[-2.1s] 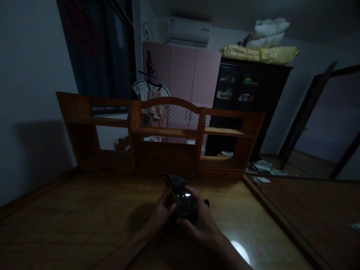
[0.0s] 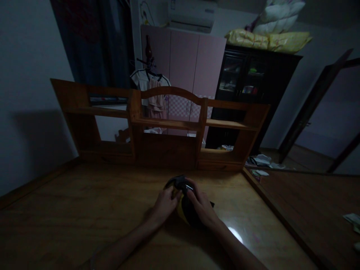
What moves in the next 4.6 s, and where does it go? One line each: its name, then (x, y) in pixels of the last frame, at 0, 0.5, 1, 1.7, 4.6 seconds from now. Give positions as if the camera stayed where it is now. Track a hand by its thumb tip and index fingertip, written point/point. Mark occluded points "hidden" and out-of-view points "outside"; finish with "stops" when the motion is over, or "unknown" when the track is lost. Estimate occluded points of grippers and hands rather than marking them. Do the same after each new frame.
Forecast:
small round dark glass object: (189, 194) (189, 194) (189, 196) hidden (177, 185)
left hand: (181, 191)/(181, 190) (182, 194)/(183, 184) (180, 195)/(184, 189) (181, 199)/(185, 185) (179, 188)/(179, 184)
right hand: (189, 192)/(187, 180) (184, 199)/(186, 182) (187, 196)/(185, 187) (190, 190)/(188, 186) (190, 179)/(188, 168)

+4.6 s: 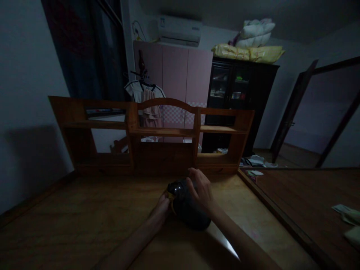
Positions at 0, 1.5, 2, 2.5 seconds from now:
gray and yellow cloth: (190, 209) (189, 213) (186, 216) (187, 211)
small round dark glass object: (178, 191) hidden (182, 192) (184, 187)
right hand: (190, 183)/(187, 173) (190, 181)/(185, 181) (179, 195)/(180, 183) (191, 184)/(185, 180)

